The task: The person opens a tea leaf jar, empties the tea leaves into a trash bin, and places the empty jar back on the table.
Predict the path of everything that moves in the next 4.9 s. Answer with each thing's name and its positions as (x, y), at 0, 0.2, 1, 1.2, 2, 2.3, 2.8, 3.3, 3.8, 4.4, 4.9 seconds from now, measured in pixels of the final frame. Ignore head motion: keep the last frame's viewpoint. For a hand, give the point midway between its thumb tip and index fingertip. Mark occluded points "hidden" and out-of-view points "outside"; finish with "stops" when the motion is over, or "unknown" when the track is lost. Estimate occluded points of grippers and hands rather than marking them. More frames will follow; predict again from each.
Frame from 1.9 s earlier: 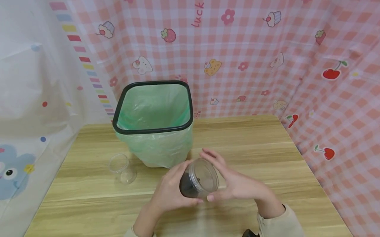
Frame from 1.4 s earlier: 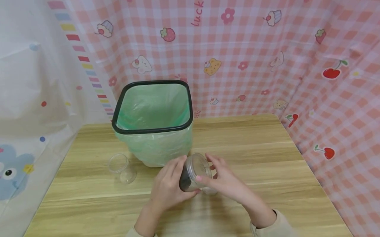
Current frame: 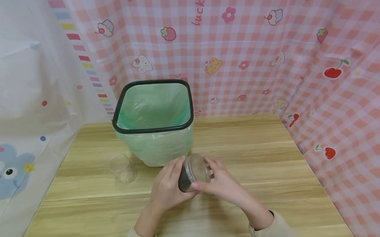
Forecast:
clear plastic tea jar: (190, 176) (190, 176) (189, 183) (188, 181) (182, 180) (182, 180) (180, 180) (177, 180) (174, 180) (165, 178) (161, 178)
large clear jar lid: (198, 170) (199, 170) (205, 177) (211, 173) (230, 172) (235, 177) (233, 181) stops
left hand: (192, 171) (193, 172) (193, 179) (190, 178) (184, 177) (183, 177) (182, 177) (179, 177) (176, 176) (168, 175) (162, 174)
right hand: (197, 166) (195, 165) (198, 174) (206, 169) (225, 169) (230, 172) (230, 176) (230, 179) (231, 172) (219, 142) (199, 116)

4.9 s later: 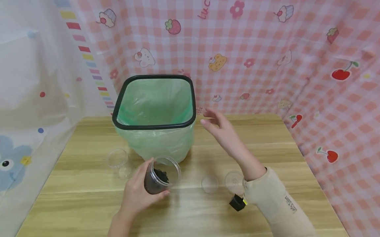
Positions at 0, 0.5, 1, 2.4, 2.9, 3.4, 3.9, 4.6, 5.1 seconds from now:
clear plastic tea jar: (161, 176) (151, 175) (132, 175) (78, 109) (104, 104) (120, 101) (125, 97) (130, 99) (131, 97)
left hand: (163, 173) (153, 171) (134, 171) (84, 109) (108, 105) (125, 104) (133, 99) (137, 102) (136, 101)
right hand: (202, 115) (191, 108) (191, 111) stops

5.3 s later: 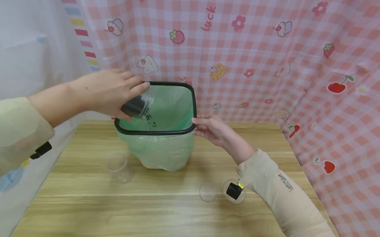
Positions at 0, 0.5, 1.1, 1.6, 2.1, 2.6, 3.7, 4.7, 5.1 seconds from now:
left hand: (141, 105) (141, 104) (143, 104) (142, 105) (144, 108) (144, 108) (145, 109) (149, 103) (150, 100)

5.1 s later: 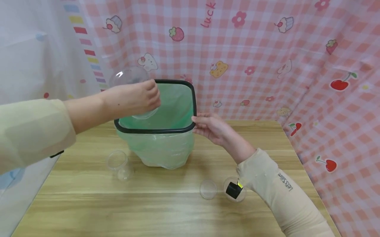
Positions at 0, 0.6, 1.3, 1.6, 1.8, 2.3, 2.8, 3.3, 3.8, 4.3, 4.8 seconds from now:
clear plastic tea jar: (134, 92) (140, 101) (140, 106) (138, 104) (141, 103) (143, 107) (141, 99) (138, 90) (103, 83) (73, 97) (73, 114)
left hand: (149, 98) (152, 108) (153, 116) (154, 111) (153, 107) (148, 110) (148, 99) (139, 91) (105, 85) (81, 101) (79, 116)

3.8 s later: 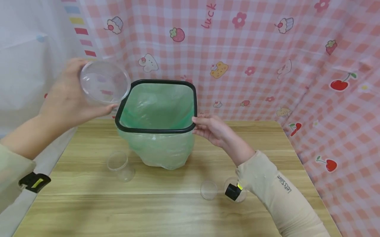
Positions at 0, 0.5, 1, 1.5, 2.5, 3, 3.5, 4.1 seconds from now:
clear plastic tea jar: (104, 84) (75, 98) (74, 114) (76, 123) (88, 148) (95, 153) (101, 159) (101, 160)
left hand: (107, 86) (83, 101) (80, 117) (82, 123) (93, 146) (98, 152) (103, 156) (104, 157)

